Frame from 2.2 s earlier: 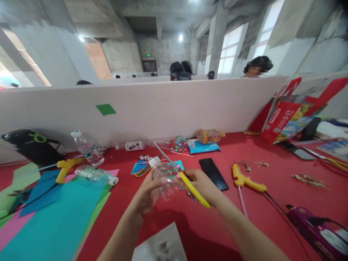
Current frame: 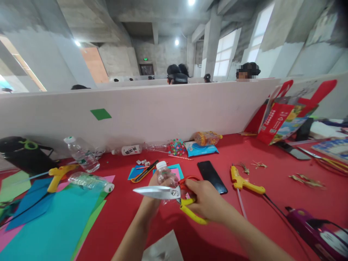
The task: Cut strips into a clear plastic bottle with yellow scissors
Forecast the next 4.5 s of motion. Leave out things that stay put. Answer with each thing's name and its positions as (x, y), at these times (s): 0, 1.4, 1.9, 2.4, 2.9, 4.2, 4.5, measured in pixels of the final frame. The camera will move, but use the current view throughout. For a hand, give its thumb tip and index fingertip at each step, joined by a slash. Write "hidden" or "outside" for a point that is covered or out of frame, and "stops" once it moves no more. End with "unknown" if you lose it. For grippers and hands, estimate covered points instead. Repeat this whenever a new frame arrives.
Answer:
clear plastic bottle top with white cap: (167, 181) (173, 189) (173, 189) (149, 176) (143, 175) (140, 175) (140, 174)
scissors with yellow and red handles: (178, 196) (184, 187) (182, 187) (190, 194) (180, 205) hidden (182, 207)
left hand: (177, 177)/(169, 172) (183, 195)/(177, 179) (178, 196)/(180, 184) (156, 168)/(154, 169) (147, 167)/(147, 167) (144, 167)/(143, 167) (146, 167)/(143, 167)
right hand: (184, 201)/(189, 198) (183, 196)/(185, 187) (184, 198)/(186, 190) (183, 210)/(190, 202) (173, 213)/(191, 221) unknown

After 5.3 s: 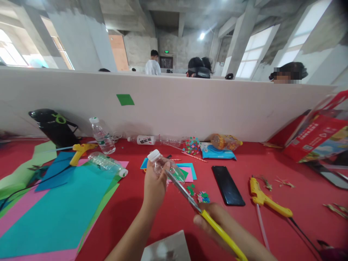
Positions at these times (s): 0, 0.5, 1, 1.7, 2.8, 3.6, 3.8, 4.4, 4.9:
clear plastic bottle top with white cap: (163, 167) (166, 167) (165, 168) (167, 168) (171, 171) (172, 174) (173, 174) (154, 165) (160, 166)
scissors with yellow and red handles: (200, 211) (201, 211) (201, 210) (202, 210) (201, 199) (203, 196) (203, 194) (207, 209) (201, 208)
left hand: (171, 161)/(168, 162) (173, 163)/(171, 162) (171, 168)/(169, 162) (169, 172)/(169, 162) (169, 164)/(171, 156) (171, 169)/(172, 159) (173, 170)/(173, 159) (157, 155)/(159, 155) (163, 158)/(162, 157)
right hand: (193, 218)/(207, 226) (194, 218)/(207, 226) (195, 216)/(209, 228) (191, 222)/(212, 227) (197, 204)/(207, 218) (197, 201)/(208, 214) (197, 200)/(206, 215) (204, 219)/(222, 228) (198, 218)/(213, 228)

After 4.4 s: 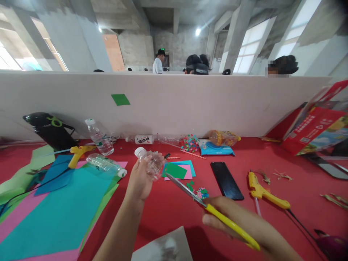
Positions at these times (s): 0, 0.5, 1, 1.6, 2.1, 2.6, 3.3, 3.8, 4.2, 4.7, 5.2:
clear plastic bottle top with white cap: (151, 164) (157, 165) (157, 165) (158, 165) (160, 165) (161, 165) (163, 166) (163, 166) (163, 166) (163, 166) (160, 164)
left hand: (154, 154)/(156, 154) (160, 156)/(159, 156) (158, 156)/(158, 155) (161, 157)/(161, 157) (163, 158)/(162, 157) (164, 159)/(164, 157) (170, 161)/(166, 159) (170, 164)/(168, 159) (167, 166)/(166, 158) (167, 168)/(165, 157) (165, 160)/(160, 153)
right hand: (201, 215)/(219, 222) (195, 213)/(211, 223) (191, 213)/(207, 220) (192, 215)/(206, 225) (194, 216)/(208, 225) (192, 217)/(208, 228) (191, 214)/(207, 225) (195, 209)/(210, 223) (193, 211)/(209, 223) (192, 210)/(211, 220) (195, 204)/(210, 218)

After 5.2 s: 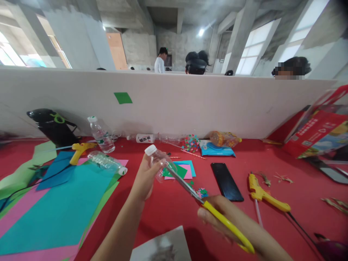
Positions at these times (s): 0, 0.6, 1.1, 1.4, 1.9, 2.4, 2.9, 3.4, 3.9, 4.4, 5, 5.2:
clear plastic bottle top with white cap: (161, 163) (175, 177) (187, 183) (186, 186) (185, 185) (186, 187) (184, 183) (185, 182) (173, 171) (153, 162) (156, 162) (158, 162)
scissors with yellow and red handles: (202, 202) (200, 188) (201, 183) (199, 185) (198, 187) (198, 187) (195, 189) (193, 190) (202, 191) (203, 206) (198, 206) (199, 204)
left hand: (166, 159)/(162, 152) (180, 172)/(179, 162) (188, 180)/(188, 172) (183, 174)/(188, 170) (185, 173)/(191, 170) (186, 177)/(194, 173) (192, 176)/(193, 173) (192, 173)/(192, 171) (178, 164)/(174, 162) (158, 154)/(157, 152) (161, 155)/(160, 153) (165, 155)/(163, 153)
right hand: (195, 204)/(210, 218) (189, 193)/(201, 201) (203, 194)/(206, 190) (206, 198)/(211, 192) (206, 200)/(208, 192) (205, 200)/(208, 192) (204, 201)/(205, 194) (202, 203)/(204, 195) (195, 201)/(206, 195) (198, 221)/(213, 223) (195, 217)/(209, 224) (195, 213)/(210, 220)

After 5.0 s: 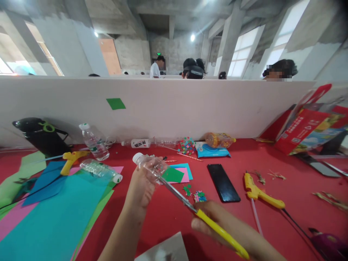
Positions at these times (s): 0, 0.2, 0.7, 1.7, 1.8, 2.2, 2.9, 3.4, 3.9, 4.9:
clear plastic bottle top with white cap: (151, 168) (153, 168) (155, 169) (154, 166) (154, 167) (159, 167) stops
left hand: (156, 161)/(155, 158) (160, 160)/(158, 158) (163, 161)/(159, 159) (164, 162)/(161, 161) (163, 161)/(159, 159) (167, 165)/(164, 160) (170, 164)/(165, 161) (170, 168)/(166, 162) (169, 167)/(166, 162) (166, 172)/(164, 161)

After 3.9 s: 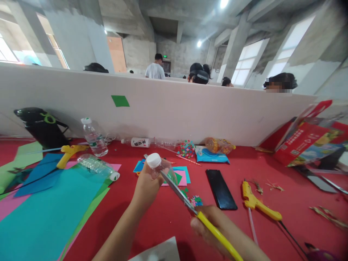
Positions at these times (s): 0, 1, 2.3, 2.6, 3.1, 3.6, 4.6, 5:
clear plastic bottle top with white cap: (160, 169) (160, 169) (184, 188) stops
scissors with yellow and red handles: (196, 212) (194, 209) (200, 192) (200, 193) (195, 196) (193, 199) (195, 194) (194, 193)
left hand: (169, 169)/(167, 163) (166, 174)/(165, 162) (176, 185)/(184, 171) (178, 182)/(185, 173) (184, 180)/(186, 171) (187, 178)/(186, 175) (192, 182)/(186, 177) (189, 181)/(186, 176)
right hand: (193, 217)/(204, 229) (182, 218)/(202, 229) (198, 198)/(202, 200) (198, 197)/(203, 201) (197, 202)/(199, 204) (196, 207)/(197, 205) (194, 200)/(198, 203) (193, 200)/(199, 203)

